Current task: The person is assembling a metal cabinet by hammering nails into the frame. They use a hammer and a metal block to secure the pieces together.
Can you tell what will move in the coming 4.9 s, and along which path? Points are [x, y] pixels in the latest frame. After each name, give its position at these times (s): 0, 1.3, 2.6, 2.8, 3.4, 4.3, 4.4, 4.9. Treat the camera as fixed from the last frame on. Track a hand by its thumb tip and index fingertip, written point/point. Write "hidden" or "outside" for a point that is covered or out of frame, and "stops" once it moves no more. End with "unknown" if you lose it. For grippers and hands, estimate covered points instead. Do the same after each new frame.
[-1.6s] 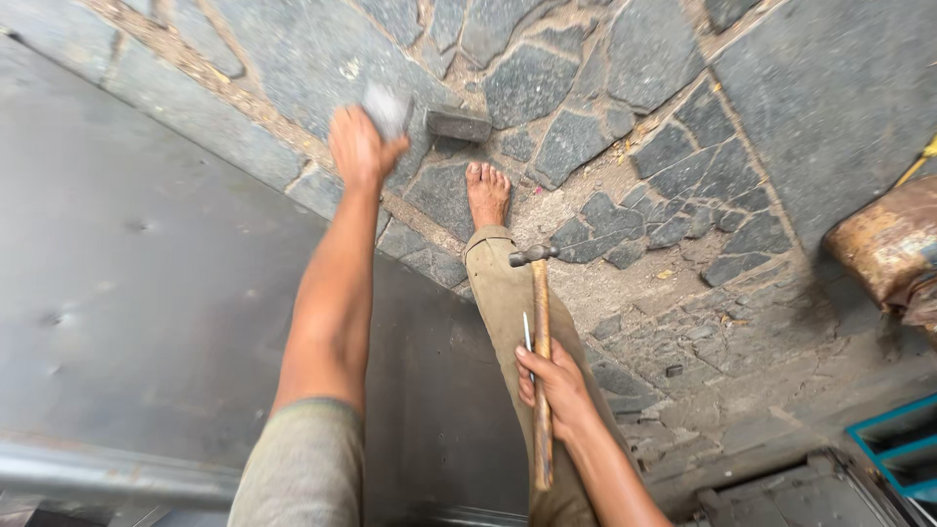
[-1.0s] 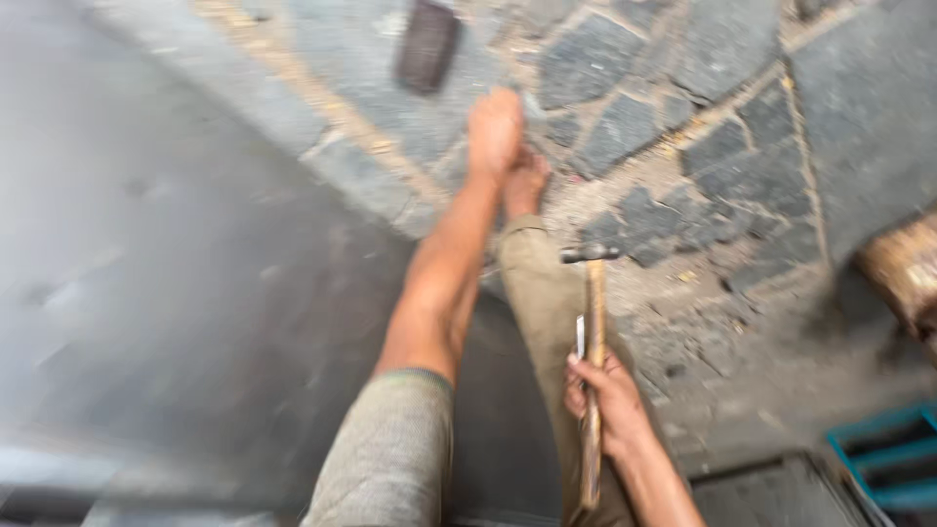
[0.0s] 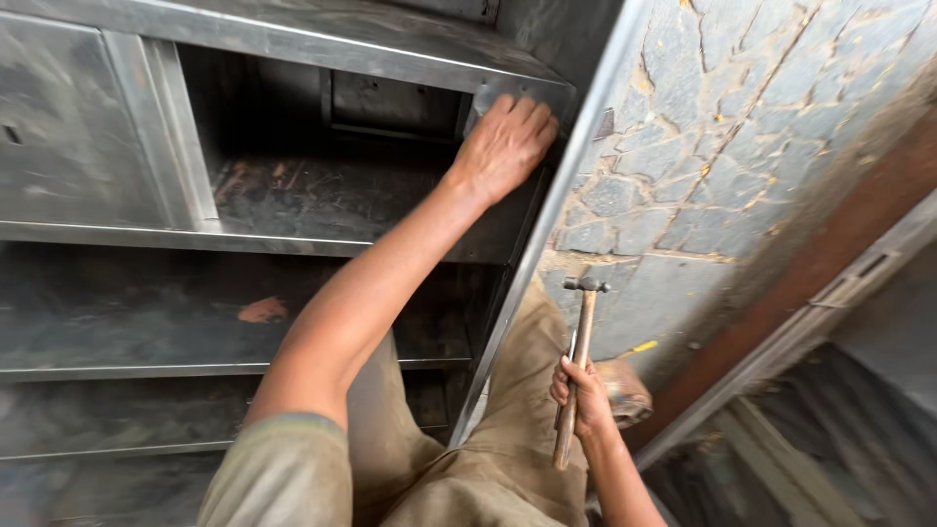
ball-peen hammer with wooden handle: [577, 363] [556, 363] [604, 327] [607, 297] [591, 298] [536, 306] [541, 300] [573, 265]
thin steel punch: [568, 359] [547, 355] [594, 335] [600, 295] [583, 304] [620, 302] [673, 198] [600, 128]
gray steel block: [505, 105] [493, 139] hidden hidden hidden hidden hidden hidden
left hand: [529, 132]/[536, 124] [514, 151]/[511, 150] [408, 181]/[406, 128] [484, 222]/[495, 168] [579, 324]/[572, 304] [627, 294]/[623, 291] [664, 226]/[640, 226] [586, 154]/[582, 147]
right hand: [563, 359]/[566, 365] [541, 353]/[545, 351] [594, 328]/[591, 323] [604, 299]/[594, 295] [593, 294]/[581, 282] [546, 299]/[528, 290] [541, 301]/[525, 297] [566, 314]/[567, 280]

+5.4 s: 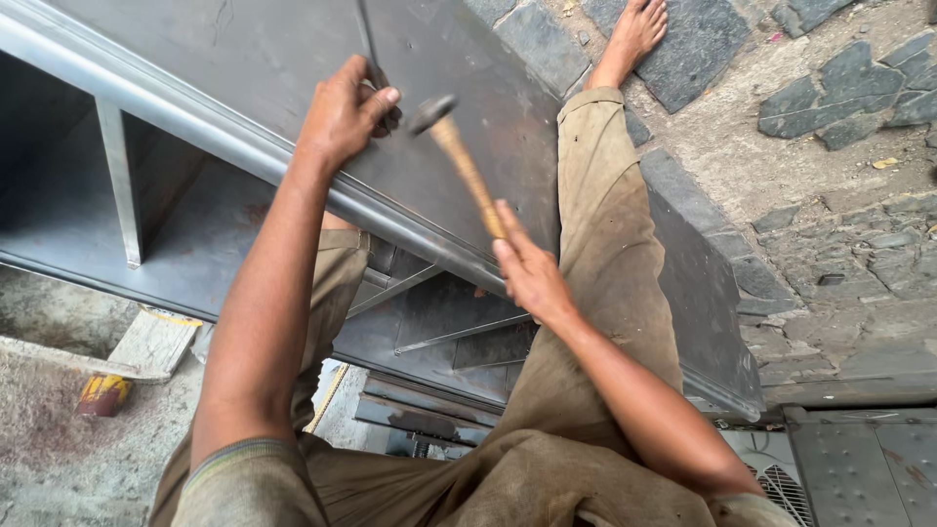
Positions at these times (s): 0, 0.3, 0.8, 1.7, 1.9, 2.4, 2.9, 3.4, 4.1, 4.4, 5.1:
ball-peen hammer with wooden handle: [474, 187] [554, 214] [566, 218] [680, 194] [663, 181] [615, 144] [690, 119] [622, 81] [685, 162] [631, 171] [648, 187]
thin steel punch: [372, 59] [391, 75] [401, 77] [423, 100] [426, 105] [423, 106] [522, 140] [635, 178] [693, 223] [653, 239] [677, 277]
gray steel block: hidden hidden hidden hidden hidden hidden hidden [310, 178] [302, 213] [229, 272] [229, 272]
left hand: [396, 89]/[379, 89] [404, 108]/[388, 104] [409, 114]/[393, 106] [411, 130]/[405, 115] [414, 129]/[407, 117] [411, 138]/[403, 125] [518, 173]/[519, 146] [342, 212]/[334, 201] [361, 155]/[358, 150] [275, 227]/[275, 228] [305, 225]/[302, 229]
right hand: [500, 246]/[506, 202] [563, 258]/[567, 218] [577, 263]/[582, 223] [634, 227]/[616, 236] [622, 198]/[612, 220] [598, 216]/[586, 242] [611, 200]/[630, 154] [613, 189]/[632, 162] [667, 226]/[697, 215] [621, 233]/[653, 215] [636, 264]/[687, 236]

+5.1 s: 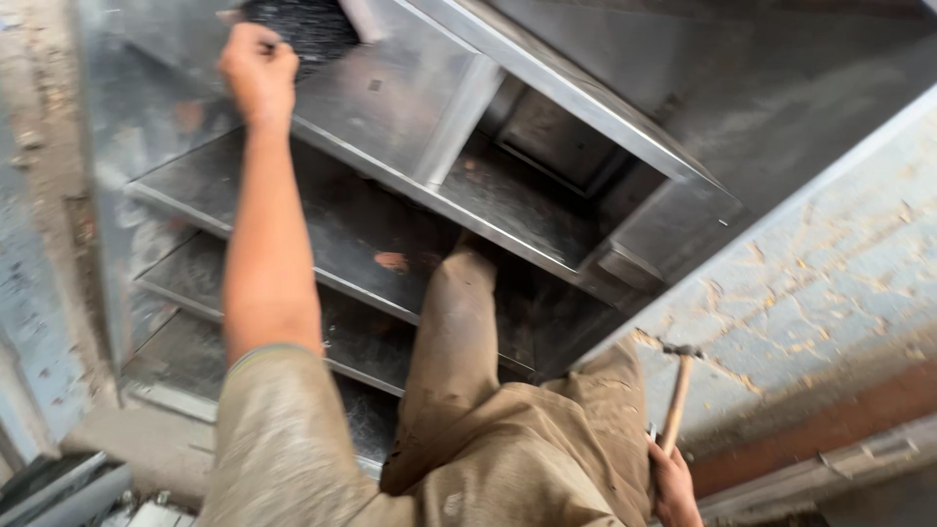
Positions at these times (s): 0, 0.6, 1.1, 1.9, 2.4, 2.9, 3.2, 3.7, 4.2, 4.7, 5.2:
ball-peen hammer with wooden handle: [674, 410] [660, 441] [671, 448] [677, 441] [663, 467] [719, 376] [583, 236] [704, 313] [612, 281] [626, 243] [668, 342]
thin steel punch: [651, 442] [641, 474] [654, 485] [660, 471] [643, 499] [593, 400] [540, 297] outside [225, 54] stops
gray steel block: [627, 269] [627, 269] [627, 269] [644, 286] [686, 241] [670, 209] [670, 209] [670, 209] [618, 126] hidden hidden
small dark nail: [269, 48] [690, 235] [679, 247] hidden hidden hidden hidden hidden hidden hidden hidden
left hand: [286, 44]/[276, 40] [680, 238]/[686, 227] [679, 244]/[674, 238] [614, 292]/[621, 276] [657, 236]/[661, 227] [643, 277]/[643, 234] [533, 274]/[537, 258] outside [533, 127]/[540, 116] [547, 130]/[553, 122] [549, 148]/[560, 134]
right hand: [648, 430]/[645, 425] [638, 478]/[637, 470] [652, 486]/[650, 480] [655, 477]/[651, 469] [641, 496]/[636, 486] [666, 413]/[678, 404] [547, 311]/[554, 281] [648, 362]/[655, 341] [610, 305]/[581, 303] [627, 291]/[605, 292] [623, 283]/[599, 293]

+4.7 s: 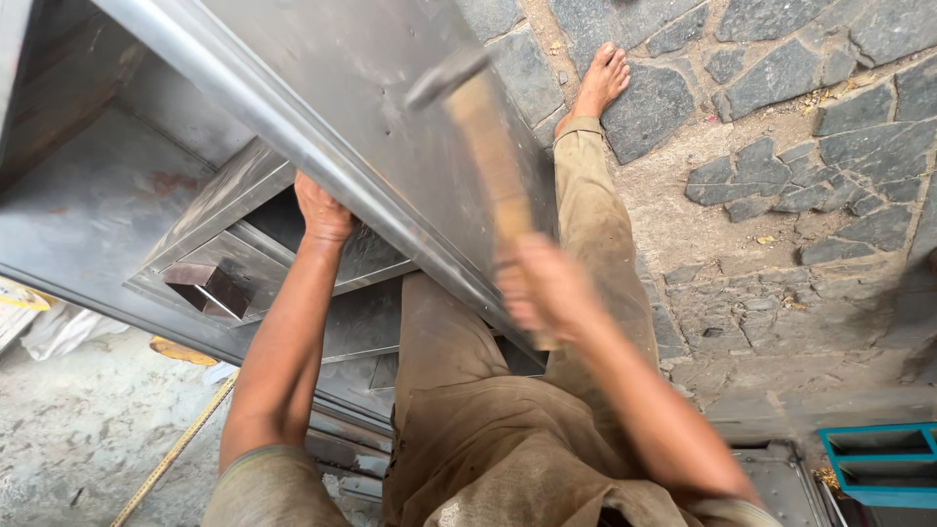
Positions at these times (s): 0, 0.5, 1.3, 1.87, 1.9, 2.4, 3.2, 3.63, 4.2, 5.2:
ball-peen hammer with wooden handle: [501, 190] [716, 250] [673, 250] [563, 281] [503, 233] [587, 163] [403, 263] [457, 302] [920, 484] [861, 424]
thin steel punch: [217, 300] [217, 300] [217, 300] [217, 300] [217, 300] [213, 286] [207, 265] hidden hidden [846, 469]
gray steel block: hidden hidden hidden hidden hidden [384, 199] [408, 280] [408, 280] [507, 271] [504, 275]
left hand: [350, 170]/[346, 159] [359, 185]/[352, 167] [347, 187]/[340, 176] [356, 193]/[350, 185] [356, 192]/[350, 183] [425, 191]/[426, 183] [239, 254]/[233, 259] [368, 344]/[369, 336] [535, 239]/[533, 232] [532, 247]/[536, 243]
right hand: [543, 245]/[522, 262] [533, 238]/[512, 269] [638, 231]/[599, 270] [517, 261]/[497, 291] [495, 267]/[479, 298] [586, 237]/[572, 256] [416, 322]/[420, 294] [444, 368]/[461, 319] [838, 483]/[866, 512] [808, 470]/[820, 458]

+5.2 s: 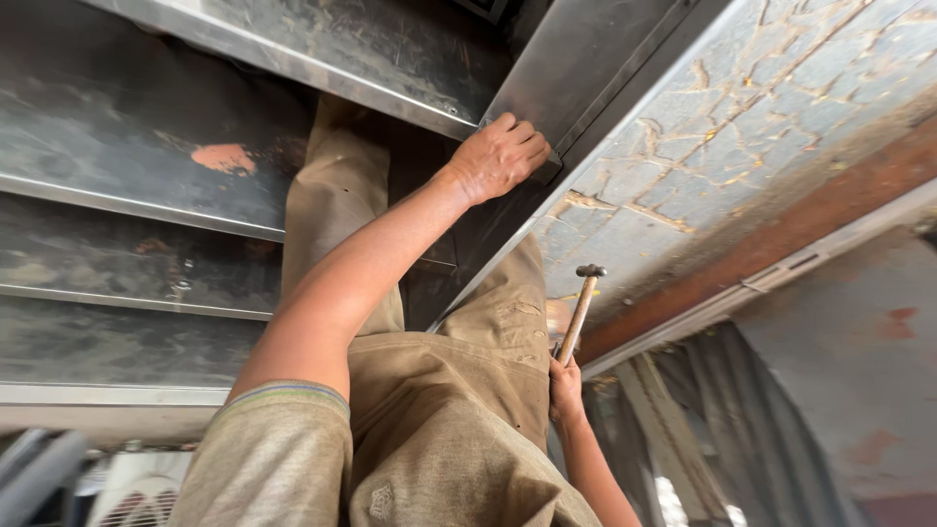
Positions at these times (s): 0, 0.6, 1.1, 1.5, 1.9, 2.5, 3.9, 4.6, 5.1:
ball-peen hammer with wooden handle: [575, 325] [550, 265] [560, 234] [562, 214] [581, 202] [541, 191] [519, 208] [515, 207] [511, 209]
thin steel punch: [558, 351] [557, 295] [598, 274] [624, 255] [682, 247] [720, 118] [679, 102] [674, 120] [678, 109]
left hand: [528, 153]/[533, 151] [394, 26]/[409, 26] [379, 30]/outside [362, 6]/outside [474, 85]/[509, 35] [589, 59]/[592, 33] [562, 41]/[571, 21] [561, 58]/[564, 45] [565, 51]/[565, 35]
right hand: [547, 353]/[547, 347] [530, 281]/[532, 284] [544, 247]/[538, 252] [542, 227]/[532, 226] [567, 205]/[561, 196] [539, 204]/[536, 186] [524, 230]/[512, 204] [521, 228]/[504, 205] [518, 232]/[497, 212]

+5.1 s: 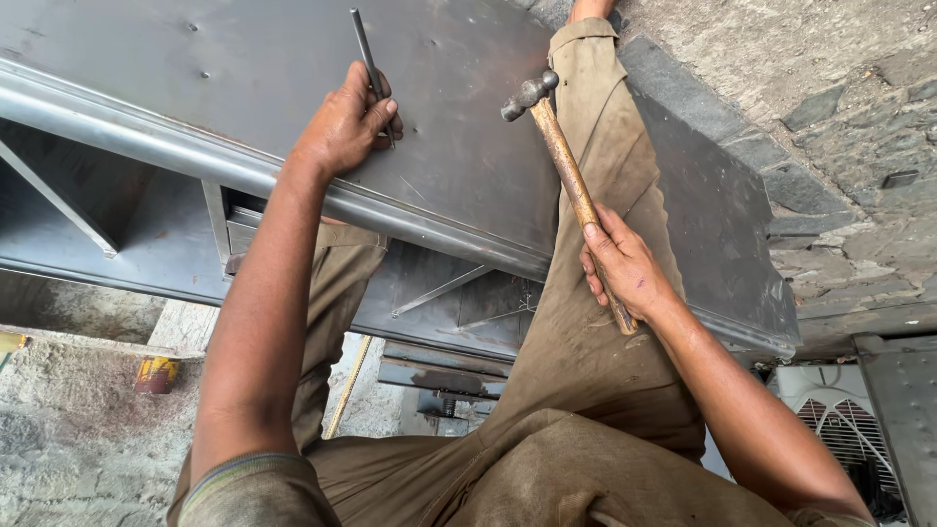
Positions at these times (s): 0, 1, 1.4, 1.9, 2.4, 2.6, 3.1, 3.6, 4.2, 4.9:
ball-peen hammer with wooden handle: [577, 198] [565, 202] [739, 202] [814, 172] [543, 159] [628, 137] [561, 157] [589, 49] [801, 124] [786, 137]
thin steel punch: [372, 76] [393, 84] [416, 100] [409, 96] [421, 101] [417, 101] [423, 110] [562, 123] hidden hidden
left hand: [393, 100]/[381, 97] [405, 114]/[392, 109] [414, 130]/[398, 121] [409, 130]/[395, 119] [416, 131]/[402, 117] [413, 133]/[399, 119] [421, 134]/[407, 120] [560, 181]/[549, 156] [357, 157]/[347, 140] [261, 232]/[257, 235]
right hand: [588, 227]/[579, 205] [583, 229]/[568, 231] [719, 197]/[683, 195] [740, 139]/[694, 167] [591, 179]/[592, 210] [613, 182]/[598, 212] [608, 175]/[597, 213] [547, 122]/[561, 100] [768, 189]/[808, 186] [752, 224]/[778, 198]

